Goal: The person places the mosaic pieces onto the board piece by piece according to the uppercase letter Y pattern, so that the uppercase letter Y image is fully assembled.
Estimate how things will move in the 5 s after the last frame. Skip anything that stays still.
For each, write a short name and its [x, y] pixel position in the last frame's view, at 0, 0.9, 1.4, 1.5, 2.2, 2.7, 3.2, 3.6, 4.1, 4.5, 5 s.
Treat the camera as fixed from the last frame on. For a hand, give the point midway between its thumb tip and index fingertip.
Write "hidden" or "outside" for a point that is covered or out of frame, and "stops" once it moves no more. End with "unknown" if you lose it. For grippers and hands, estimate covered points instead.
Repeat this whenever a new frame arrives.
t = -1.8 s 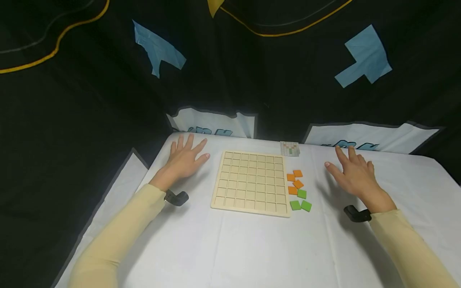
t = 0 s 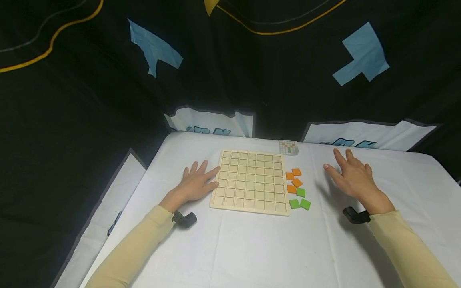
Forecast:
right hand: [323, 156] [319, 159] [313, 169] [311, 171] [302, 184] [297, 193] [294, 201] stops

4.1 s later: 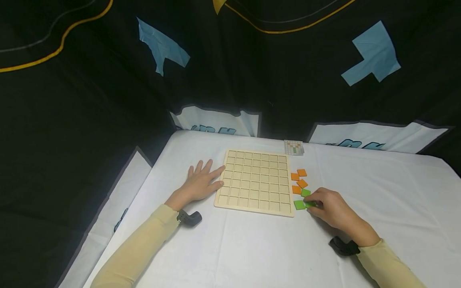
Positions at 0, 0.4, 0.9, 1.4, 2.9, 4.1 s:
green square mosaic tile: [309, 205] [309, 204] [310, 203] [308, 199] [255, 192] [253, 193]
right hand: [300, 205] [300, 205] [300, 204] [299, 199] [249, 191] [245, 194]

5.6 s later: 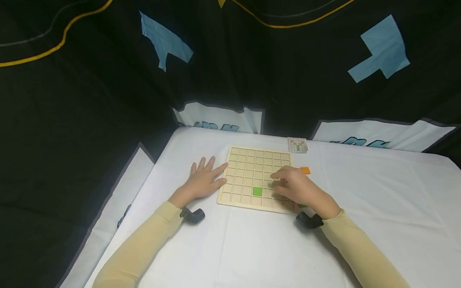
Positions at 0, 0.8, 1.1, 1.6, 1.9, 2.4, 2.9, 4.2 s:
green square mosaic tile: [309, 191] [309, 191] [309, 191] [308, 191] [308, 191] [308, 192] [309, 192] [300, 191]
right hand: [267, 183] [299, 187] [302, 188] [301, 190] [301, 191] [300, 191] [301, 192] [292, 190]

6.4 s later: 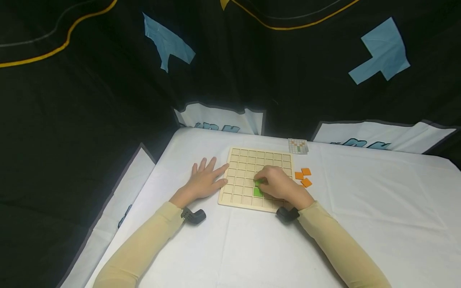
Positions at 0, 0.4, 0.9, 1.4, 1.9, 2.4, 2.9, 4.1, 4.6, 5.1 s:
right hand: [252, 182] [251, 182] [251, 181] [251, 181] [253, 179] [264, 176] [287, 182] [297, 192] [297, 196] [295, 203]

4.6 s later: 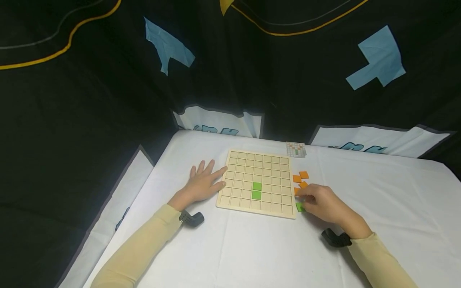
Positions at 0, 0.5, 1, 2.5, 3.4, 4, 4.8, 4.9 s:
green square mosaic tile: [300, 207] [300, 207] [300, 206] [296, 194] [268, 181] [259, 179] stops
right hand: [295, 199] [293, 206] [293, 205] [288, 194] [261, 179] [252, 177] stops

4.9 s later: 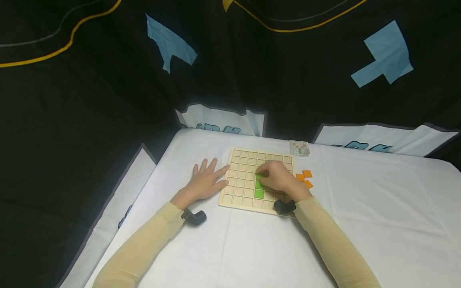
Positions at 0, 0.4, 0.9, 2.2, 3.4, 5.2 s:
right hand: [252, 176] [252, 176] [252, 175] [278, 171] [300, 183] [300, 186]

